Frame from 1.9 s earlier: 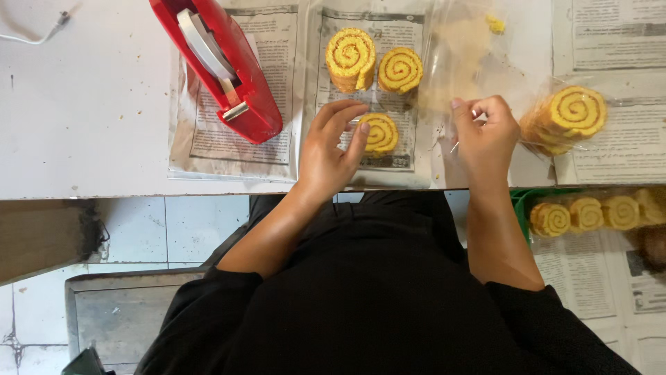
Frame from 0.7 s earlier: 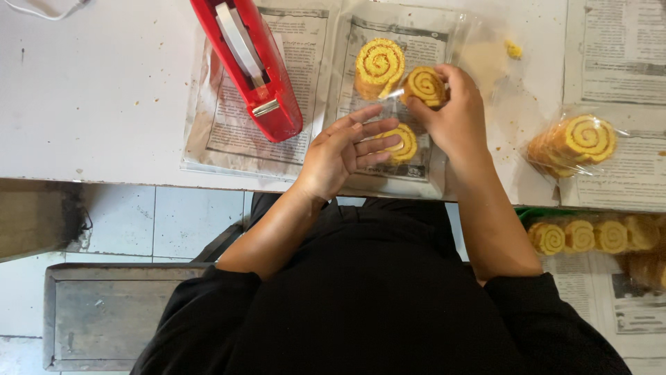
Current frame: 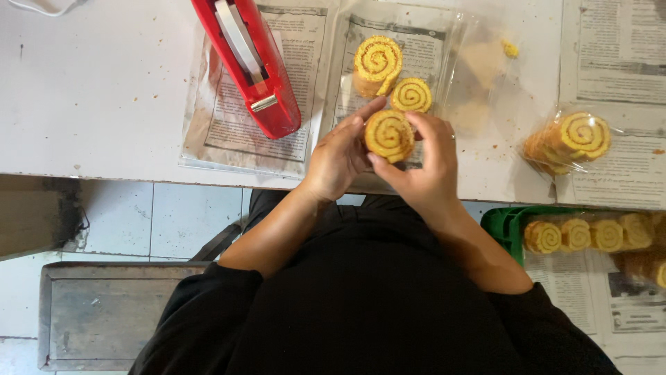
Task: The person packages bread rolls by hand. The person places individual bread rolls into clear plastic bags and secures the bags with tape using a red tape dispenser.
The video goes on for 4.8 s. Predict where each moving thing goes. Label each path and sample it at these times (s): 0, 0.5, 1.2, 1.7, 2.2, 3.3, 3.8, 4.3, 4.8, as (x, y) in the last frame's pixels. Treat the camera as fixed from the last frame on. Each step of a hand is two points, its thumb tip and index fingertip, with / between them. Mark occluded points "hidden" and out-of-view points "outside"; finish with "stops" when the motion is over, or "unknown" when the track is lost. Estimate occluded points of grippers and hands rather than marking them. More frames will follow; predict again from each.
yellow swirl roll slice: (388, 134) (385, 141) (388, 155) (382, 149) (383, 151) (239, 171) (232, 177) (272, 171) (305, 174)
clear plastic bag: (383, 138) (383, 146) (388, 159) (382, 150) (383, 150) (241, 170) (234, 176) (273, 171) (305, 174)
left hand: (359, 121)/(380, 100) (361, 128)/(382, 108) (382, 144)/(397, 127) (376, 149)/(387, 113) (378, 154)/(388, 116) (242, 171)/(252, 142) (236, 178)/(249, 138) (272, 170)/(283, 139) (318, 168)/(327, 138)
right hand: (375, 149)/(414, 111) (381, 144)/(417, 104) (413, 150)/(400, 150) (391, 174)/(397, 172) (390, 152)/(406, 157) (257, 92)/(265, 91) (267, 111)/(280, 114) (300, 154)/(302, 151) (310, 158)/(312, 153)

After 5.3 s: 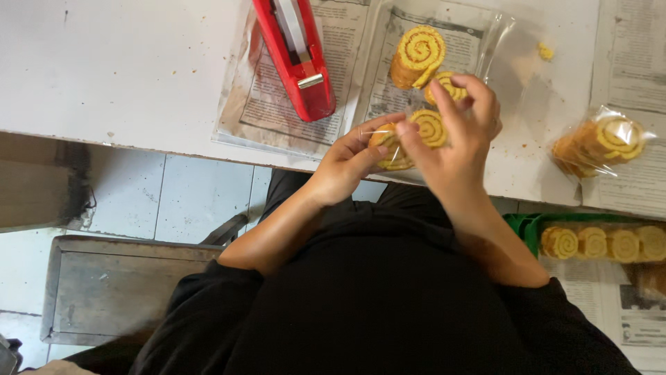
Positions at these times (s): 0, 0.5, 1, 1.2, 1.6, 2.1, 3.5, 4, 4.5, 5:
wrapped yellow swirl roll slice: (428, 129) (428, 129) (417, 142) (401, 137) (408, 131) hidden hidden hidden hidden hidden
yellow swirl roll slice: (392, 147) (434, 118) (419, 119) (403, 113) stops
yellow swirl roll slice: (447, 89) (447, 89) (447, 89) (447, 89) (447, 89) (447, 89) (439, 110) (430, 134) (427, 136) (410, 126)
clear plastic bag: (390, 147) (433, 118) (419, 119) (403, 113) stops
clear plastic bag: hidden hidden hidden hidden (518, 93) (530, 86) (419, 131) (428, 138) (421, 148) (413, 133)
left hand: (388, 147)/(401, 115) (422, 112)/(419, 89) (410, 126)/(393, 94) (391, 120)/(376, 88) (406, 109)/(398, 74) (439, 114)/(446, 91) (413, 140)/(425, 105) (415, 143)/(427, 126) (410, 144)/(422, 128) (397, 123)/(407, 117)
right hand: (405, 115)/(419, 93) (447, 114)/(461, 90) (432, 131)/(442, 115) (417, 128)/(428, 107) (488, 111)/(502, 101) (500, 118)/(496, 118) (422, 129)/(468, 86) (465, 96)/(465, 78) (461, 132)/(447, 125) (423, 165)/(417, 164)

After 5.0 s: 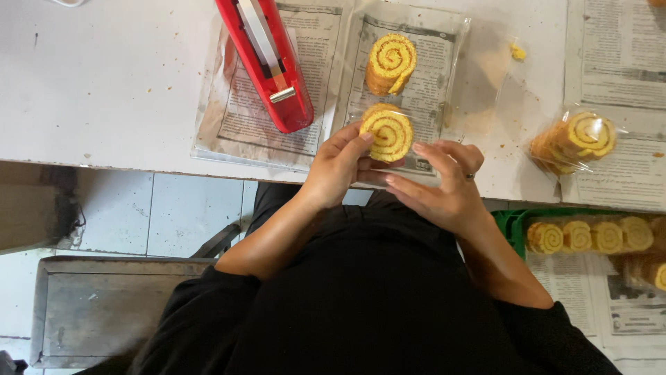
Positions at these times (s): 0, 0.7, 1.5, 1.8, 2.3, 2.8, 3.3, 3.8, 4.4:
yellow swirl roll slice: (386, 135) (380, 140) (268, 147) (262, 149) (275, 148) (299, 149) (317, 151) (323, 146) (323, 145)
clear plastic bag: (388, 144) (379, 141) (273, 147) (266, 148) (285, 146) (302, 148) (317, 150) (321, 146) (324, 145)
left hand: (372, 134)/(384, 126) (363, 150)/(373, 135) (256, 151)/(268, 154) (251, 153)/(263, 154) (263, 154)/(269, 151) (290, 153)/(290, 143) (307, 154)/(310, 145) (309, 151)/(302, 130) (299, 144)/(297, 147)
right hand: (399, 175)/(393, 174) (391, 139)/(406, 144) (276, 78)/(284, 82) (284, 88)/(294, 98) (302, 103)/(317, 110) (334, 147)/(354, 106) (348, 148)/(368, 106) (353, 144)/(377, 103) (356, 140)/(378, 107)

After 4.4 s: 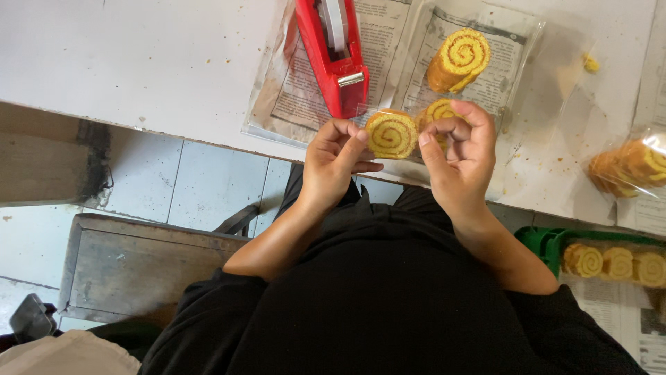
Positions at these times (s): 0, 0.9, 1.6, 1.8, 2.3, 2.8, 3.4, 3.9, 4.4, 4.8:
wrapped yellow swirl roll slice: hidden hidden hidden hidden hidden (436, 146) (478, 157) outside (654, 128) (654, 128)
yellow swirl roll slice: (440, 117) (440, 117) (440, 117) (440, 117) (440, 117) (440, 117) (481, 150) outside (662, 118) (662, 118)
yellow swirl roll slice: (390, 134) (393, 136) (397, 143) (398, 142) (408, 147) (457, 110) (494, 127) outside outside outside
clear plastic bag: (440, 117) (440, 117) (440, 117) (440, 117) (440, 117) (440, 117) (485, 150) outside outside hidden
clear plastic bag: (390, 134) (395, 136) (397, 143) (398, 142) (408, 147) (457, 109) (495, 126) outside outside outside
left hand: (363, 131)/(358, 134) (364, 133)/(358, 144) (376, 147)/(367, 155) (379, 149)/(369, 155) (384, 150)/(373, 157) (437, 107)/(424, 108) (474, 133)/(463, 99) outside outside/(653, 84) (536, 142)/(541, 125)
right hand: (424, 134)/(456, 102) (443, 126)/(439, 127) (407, 119)/(410, 116) (402, 124)/(411, 112) (408, 142)/(411, 127) (472, 105)/(485, 89) (498, 148)/(529, 118) outside outside (567, 145)/(575, 132)

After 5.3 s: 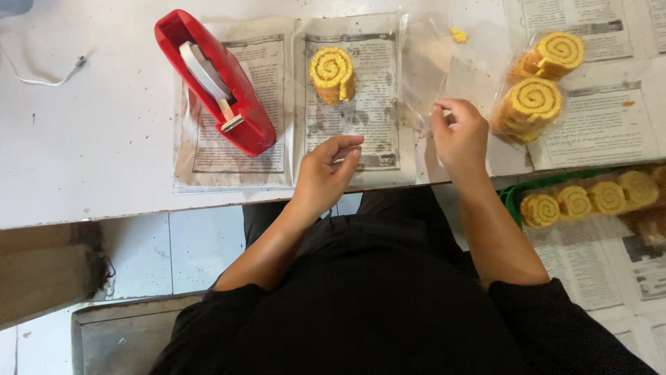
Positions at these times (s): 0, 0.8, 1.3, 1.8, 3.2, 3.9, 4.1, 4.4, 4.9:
yellow swirl roll slice: (331, 67) (331, 67) (334, 65) (308, 135) (310, 153) (311, 159) (296, 162) (262, 172) (252, 183)
clear plastic bag: (429, 83) (295, 156) (286, 155) (310, 144) (308, 154) (310, 158) (295, 162) (263, 171) (252, 181)
left hand: (356, 153)/(359, 140) (288, 144)/(298, 128) (279, 145)/(284, 122) (290, 151)/(294, 128) (296, 161)/(295, 134) (276, 164)/(295, 144) (274, 166)/(280, 147) (242, 178)/(243, 163) (226, 191)/(234, 176)
right hand: (435, 110)/(434, 109) (323, 99)/(335, 64) (323, 85)/(336, 49) (284, 159)/(302, 111) (314, 161)/(319, 163) (307, 161)/(329, 144) (293, 164)/(312, 128) (249, 125)/(256, 119) (235, 122)/(247, 129)

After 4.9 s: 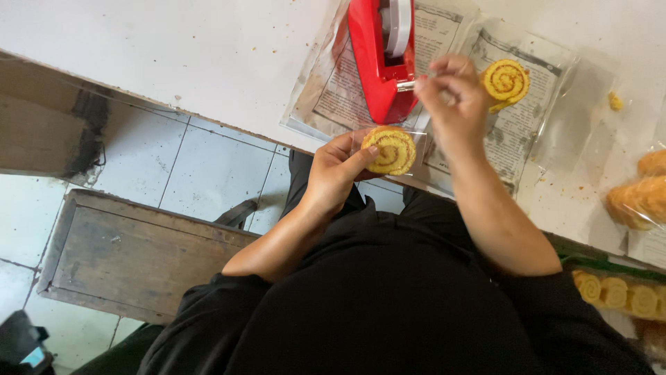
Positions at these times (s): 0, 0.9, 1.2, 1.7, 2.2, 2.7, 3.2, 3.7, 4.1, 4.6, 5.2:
yellow swirl roll slice: (389, 151) (427, 157) (441, 157) (475, 163) (492, 166) stops
yellow swirl roll slice: (505, 81) (505, 81) (505, 81) (505, 81) (505, 81) (505, 81) (505, 81) (508, 78) (497, 115) (470, 138) (473, 151)
clear plastic bag: (392, 150) (427, 157) (441, 157) (475, 163) (491, 166) stops
clear plastic bag: hidden hidden hidden hidden (586, 131) (598, 137) (450, 118) (436, 132) (445, 137) (468, 147) (475, 168)
left hand: (375, 149)/(382, 137) (423, 153)/(420, 137) (429, 153)/(425, 134) (470, 159)/(465, 139) (470, 154)/(468, 124) (496, 140)/(500, 122) (446, 120)/(458, 105) (443, 122)/(449, 101) (446, 122)/(458, 100) (448, 132)/(465, 118) (460, 141)/(466, 133)
right hand: (420, 85)/(423, 97) (440, 146)/(443, 143) (456, 146)/(481, 137) (501, 154)/(504, 139) (535, 150)/(553, 144) (588, 147)/(577, 149) (496, 118)/(501, 113) (505, 90)/(530, 56) (484, 134)/(541, 92) (528, 105)/(539, 82) (511, 154)/(507, 151)

